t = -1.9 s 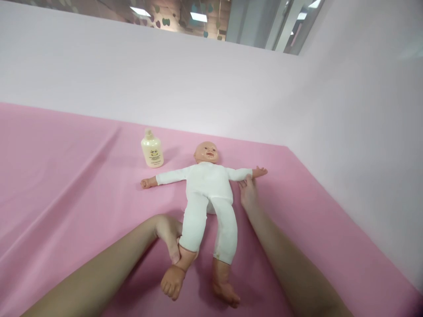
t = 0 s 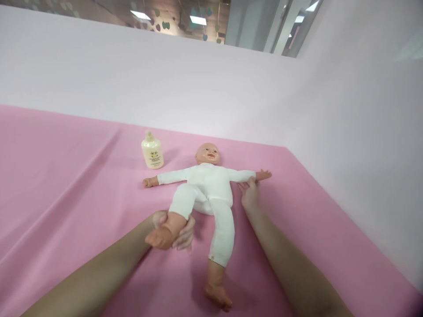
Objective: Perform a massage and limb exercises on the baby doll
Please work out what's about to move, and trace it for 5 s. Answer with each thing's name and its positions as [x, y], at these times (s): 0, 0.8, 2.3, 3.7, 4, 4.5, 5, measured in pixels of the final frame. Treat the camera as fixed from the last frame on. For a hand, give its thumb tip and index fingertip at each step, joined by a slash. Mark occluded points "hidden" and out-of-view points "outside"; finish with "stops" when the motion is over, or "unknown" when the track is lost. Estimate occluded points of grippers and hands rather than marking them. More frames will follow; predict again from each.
left hand: [164, 218]/[179, 232] [188, 186]/[192, 201] [184, 187]/[190, 202] [190, 205]/[196, 219] [189, 194]/[192, 210] [190, 189]/[193, 205] [172, 268]/[190, 266]
right hand: [251, 175]/[259, 168] [221, 187]/[216, 177] [224, 184]/[226, 172] [246, 174]/[253, 168] [233, 178]/[238, 167] [226, 185]/[220, 178] [242, 174]/[248, 167]

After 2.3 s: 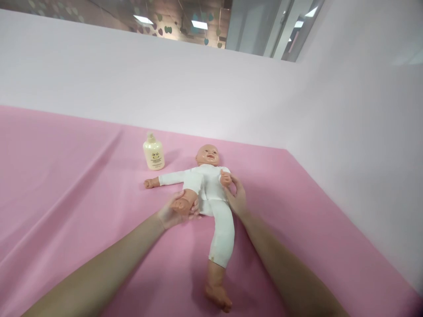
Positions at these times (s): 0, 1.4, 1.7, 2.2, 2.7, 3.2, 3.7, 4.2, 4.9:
left hand: [185, 189]/[190, 203] [191, 206]/[196, 221] [189, 195]/[192, 211] [191, 191]/[194, 207] [172, 269]/[189, 267] [162, 260]/[182, 264] [186, 191]/[190, 206] [187, 200]/[195, 215] [167, 273]/[189, 269]
right hand: [224, 186]/[226, 174] [247, 176]/[253, 170] [233, 180]/[238, 169] [226, 186]/[220, 179] [242, 176]/[248, 169] [248, 176]/[253, 171] [226, 184]/[229, 175] [226, 184]/[227, 175] [250, 176]/[251, 173]

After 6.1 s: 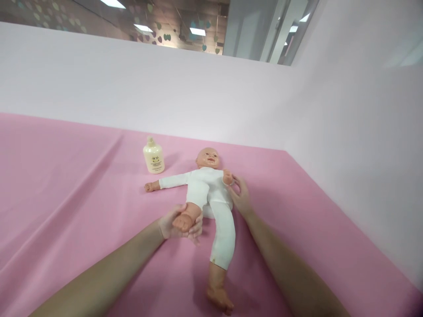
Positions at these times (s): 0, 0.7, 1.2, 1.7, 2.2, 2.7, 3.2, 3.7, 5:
left hand: [185, 203]/[193, 221] [172, 242]/[188, 252] [187, 192]/[190, 210] [183, 202]/[189, 221] [167, 269]/[185, 268] [165, 272]/[189, 273] [169, 273]/[189, 275] [174, 201]/[183, 220] [175, 251]/[189, 262]
right hand: [228, 184]/[230, 174] [254, 177]/[260, 173] [225, 188]/[227, 177] [226, 186]/[228, 175] [256, 178]/[259, 174] [251, 177]/[257, 174] [250, 177]/[257, 174] [244, 177]/[256, 168] [248, 178]/[256, 174]

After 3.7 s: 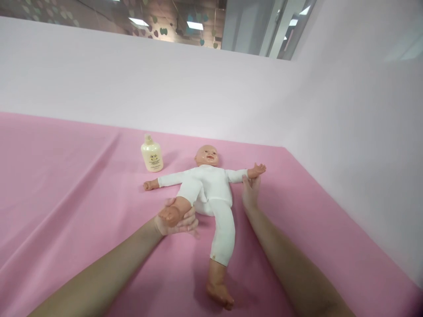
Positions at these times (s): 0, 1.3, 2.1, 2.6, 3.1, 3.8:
left hand: [174, 199]/[183, 218] [175, 249]/[190, 259] [182, 190]/[187, 207] [183, 198]/[190, 216] [176, 242]/[190, 237] [184, 184]/[189, 199]
right hand: [244, 174]/[255, 165] [248, 175]/[256, 171] [226, 184]/[227, 173] [229, 180]/[233, 168] [249, 175]/[255, 170] [223, 185]/[222, 175]

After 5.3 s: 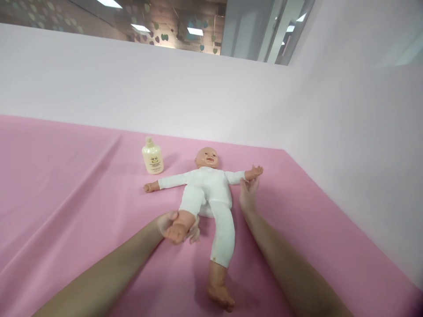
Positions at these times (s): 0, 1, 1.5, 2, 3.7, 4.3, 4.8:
left hand: [176, 213]/[187, 227] [189, 226]/[200, 233] [187, 237]/[192, 241] [181, 191]/[188, 206] [176, 215]/[186, 232] [188, 193]/[192, 210] [176, 262]/[191, 260]
right hand: [242, 178]/[254, 168] [239, 178]/[248, 167] [248, 177]/[255, 172] [233, 180]/[240, 169] [244, 177]/[255, 168] [224, 189]/[220, 179] [247, 176]/[254, 170]

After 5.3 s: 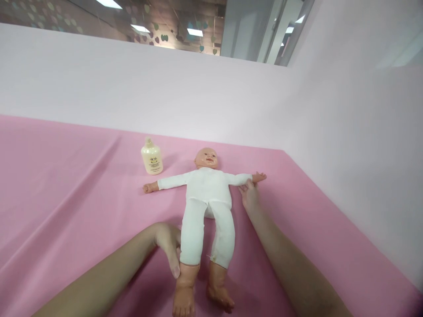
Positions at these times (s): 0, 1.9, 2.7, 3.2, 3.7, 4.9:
left hand: [186, 233]/[201, 245] [181, 208]/[188, 219] [184, 197]/[192, 211] unknown
right hand: [247, 177]/[253, 172] [245, 178]/[251, 170] [225, 187]/[226, 177] [247, 178]/[251, 172] stops

